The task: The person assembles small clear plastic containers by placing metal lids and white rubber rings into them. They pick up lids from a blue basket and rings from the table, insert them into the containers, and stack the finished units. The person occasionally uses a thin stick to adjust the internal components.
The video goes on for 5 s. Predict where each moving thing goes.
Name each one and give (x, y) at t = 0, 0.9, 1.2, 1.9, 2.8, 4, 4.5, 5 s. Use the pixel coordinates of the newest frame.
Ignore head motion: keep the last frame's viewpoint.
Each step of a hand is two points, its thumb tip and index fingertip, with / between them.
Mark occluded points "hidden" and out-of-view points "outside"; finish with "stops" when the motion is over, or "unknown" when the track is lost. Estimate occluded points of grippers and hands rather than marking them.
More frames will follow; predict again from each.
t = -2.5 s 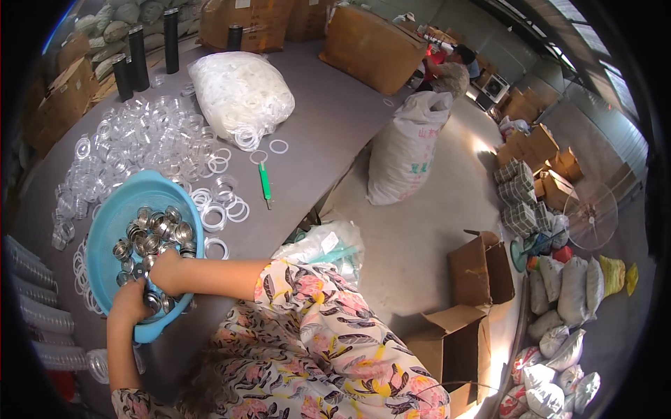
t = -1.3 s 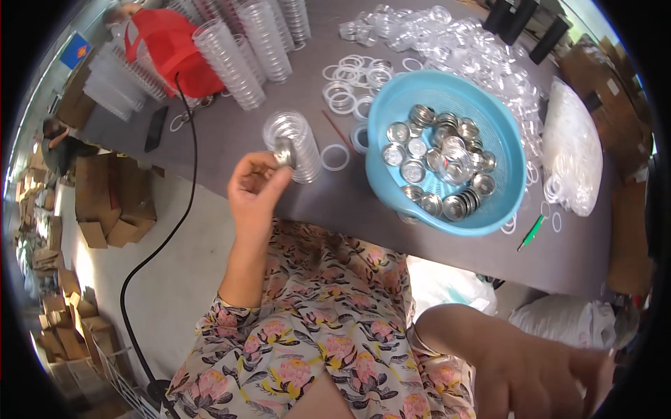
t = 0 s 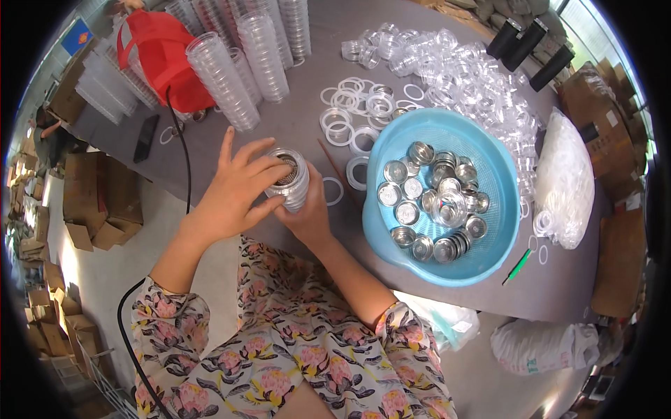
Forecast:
clear plastic container: (285, 172) (284, 173) (258, 158) hidden hidden (245, 179) stops
clear plastic container: hidden hidden (283, 174) (281, 175) (278, 173) (261, 145) (241, 174) (239, 174)
round metal lid: (283, 170) (282, 171) (256, 158) hidden hidden (244, 179) hidden hidden
round metal lid: hidden hidden hidden hidden (279, 167) (260, 146) (240, 174) (239, 174)
left hand: (278, 199)/(286, 173) (281, 196)/(286, 181) (244, 162)/(249, 159) (309, 206)/(307, 190) (271, 187)/(279, 174) (236, 159)/(243, 148) (241, 180)/(242, 168) (384, 205)/(384, 197)
right hand: (272, 200)/(301, 162) (269, 199)/(301, 158) (270, 199)/(301, 156) (297, 225)/(324, 192) (301, 234)/(313, 204) (270, 203)/(300, 160) (282, 218)/(312, 173) (288, 226)/(295, 201)

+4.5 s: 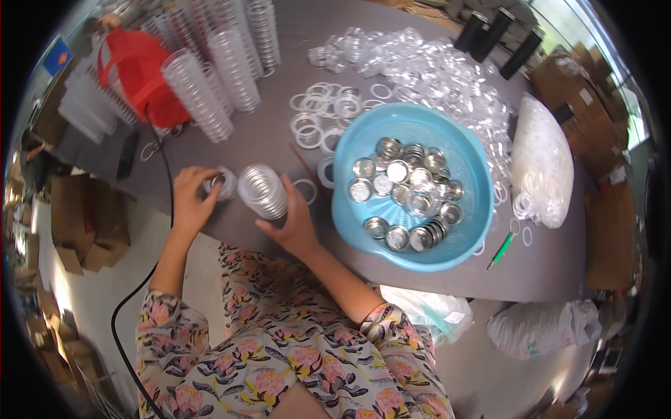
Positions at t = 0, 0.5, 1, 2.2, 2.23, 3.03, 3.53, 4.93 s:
short stack of clear plastic containers: (264, 193) (252, 183) (265, 197) (265, 196) (263, 197) (270, 202) (269, 197) hidden
clear plastic container: (258, 184) (248, 181) (256, 184) (217, 180) (216, 181) (215, 177) (215, 177) hidden
clear plastic container: hidden hidden hidden (261, 190) (259, 190) (259, 184) (262, 189) (210, 174)
round metal lid: hidden hidden (255, 179) (215, 180) (214, 181) (214, 179) (214, 178) hidden
round metal lid: hidden hidden (375, 228) (375, 228) (375, 228) (309, 164) (261, 188) (210, 174)
left hand: (218, 187)/(218, 176) (357, 201)/(357, 193) (253, 194)/(255, 183) (220, 185)/(217, 175) (220, 181)/(217, 172) (300, 177)/(307, 166) (260, 212)/(264, 200) (353, 184)/(357, 179)
right hand: (260, 222)/(285, 175) (267, 230)/(271, 205) (271, 223)/(283, 187) (257, 222)/(282, 175) (258, 224)/(283, 176) (266, 221)/(283, 186) (265, 221)/(285, 182) (253, 216)/(267, 187)

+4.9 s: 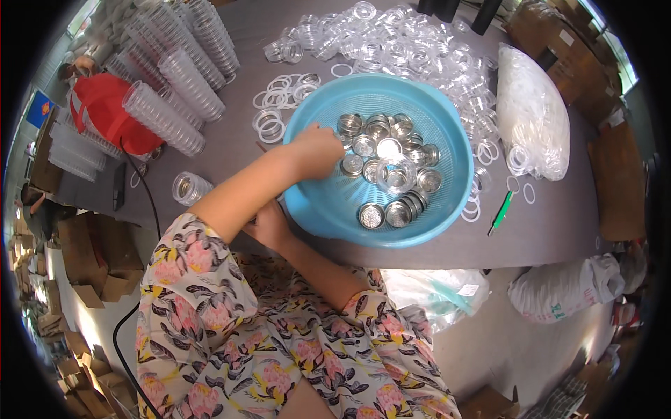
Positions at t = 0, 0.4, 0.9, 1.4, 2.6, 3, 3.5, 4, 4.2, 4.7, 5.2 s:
clear plastic container: hidden (232, 196) (235, 196) (236, 197) (185, 186) stops
round metal lid: hidden (227, 186) (234, 196) (235, 196) (184, 186) (180, 183) stops
round metal lid: hidden hidden hidden hidden hidden hidden hidden (234, 187) (236, 198) stops
left hand: (324, 169)/(329, 163) (228, 200)/(227, 187) (235, 221)/(239, 200) (235, 221)/(237, 208) (195, 188)/(189, 178) (341, 187)/(343, 165) (351, 178)/(357, 164) (232, 203)/(229, 191) (236, 222)/(237, 207) (242, 223)/(245, 200) (238, 222)/(239, 199)
right hand: (233, 219)/(241, 188) (237, 220)/(249, 179) (241, 220)/(251, 179) (241, 220)/(252, 179) (239, 219)/(253, 178) (238, 218)/(243, 191) (236, 216)/(243, 190) (240, 222)/(248, 181) stops

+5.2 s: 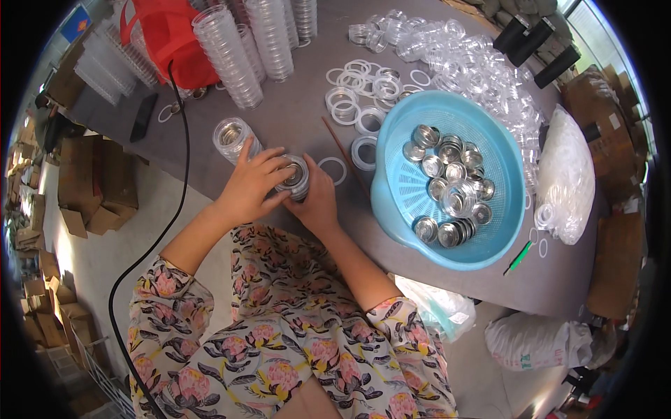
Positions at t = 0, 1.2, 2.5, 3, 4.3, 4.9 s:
clear plastic container: (290, 173) (224, 129) (224, 129) hidden hidden hidden
clear plastic container: hidden hidden (286, 177) (223, 112) (221, 124) (221, 124)
round metal lid: (289, 173) (223, 129) (223, 129) hidden hidden hidden
round metal lid: (425, 228) (425, 228) (287, 176) (220, 111) (220, 124) (220, 124)
round metal lid: hidden hidden hidden hidden (330, 147) (287, 180)
left hand: (283, 195)/(293, 171) (365, 191)/(380, 177) (285, 198)/(287, 187) (223, 132)/(222, 119) (318, 159)/(323, 149) (279, 204)/(287, 189)

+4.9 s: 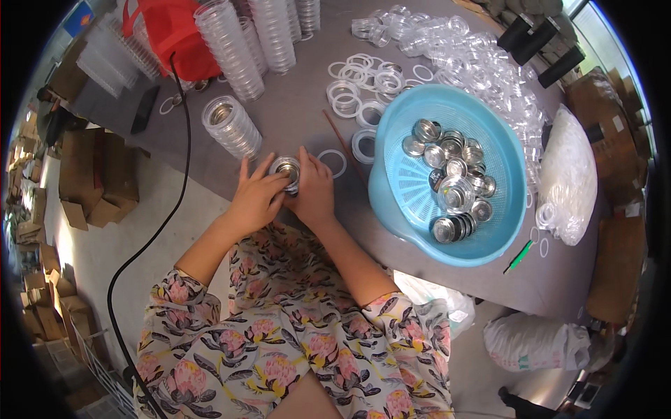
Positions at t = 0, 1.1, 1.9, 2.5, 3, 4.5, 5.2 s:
stack of clear containers with metal inserts: (232, 128) (226, 130) (226, 126) (239, 126) (233, 142) (238, 145) (240, 152)
clear plastic container: (286, 173) (214, 111) (214, 109) (230, 110) (223, 128) (222, 138) (228, 144)
round metal lid: (286, 172) (213, 110) (214, 108) (230, 109) (223, 128) (222, 137) (228, 144)
left hand: (278, 196)/(287, 182) (217, 131)/(220, 120) (240, 140)/(218, 102) (261, 158)/(224, 129) (254, 178)/(220, 140) (253, 185)/(243, 155) (205, 175)/(196, 160)
right hand: (283, 193)/(303, 149) (300, 183)/(313, 149) (301, 184)/(313, 151) (298, 189)/(311, 156) (274, 196)/(290, 152) (238, 175)/(263, 119) (245, 183)/(257, 138)

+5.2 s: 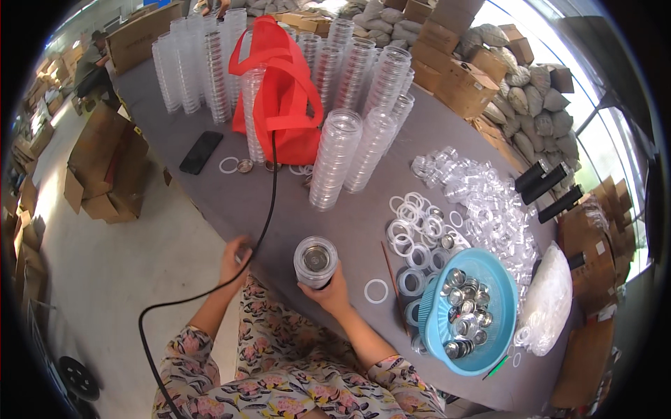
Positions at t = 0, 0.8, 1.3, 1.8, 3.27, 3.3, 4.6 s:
stack of clear containers with metal inserts: (316, 263) (310, 254) (292, 215) (284, 163) stops
tall stack of clear plastic containers: (334, 159) (334, 159) (334, 159) (334, 159) (345, 201) (344, 200) (410, 278)
clear plastic container: (316, 258) (310, 246) (292, 204) (285, 151) (279, 141) stops
round metal lid: (316, 258) (310, 246) (292, 204) (285, 150) (279, 141) stops
round metal lid: hidden hidden hidden hidden (461, 297) (463, 295) (444, 252)
left hand: (252, 255)/(247, 237) (289, 257)/(289, 226) (305, 246)/(282, 210) (293, 190)/(269, 161) (336, 232)/(316, 199) (335, 232)/(315, 198) (387, 255)/(403, 229)
right hand: (301, 284)/(324, 250) (298, 281)/(319, 245) (285, 245)/(306, 211) (298, 244)/(327, 214) (456, 298)/(465, 281) (456, 295)/(468, 276) (438, 269)/(445, 238)

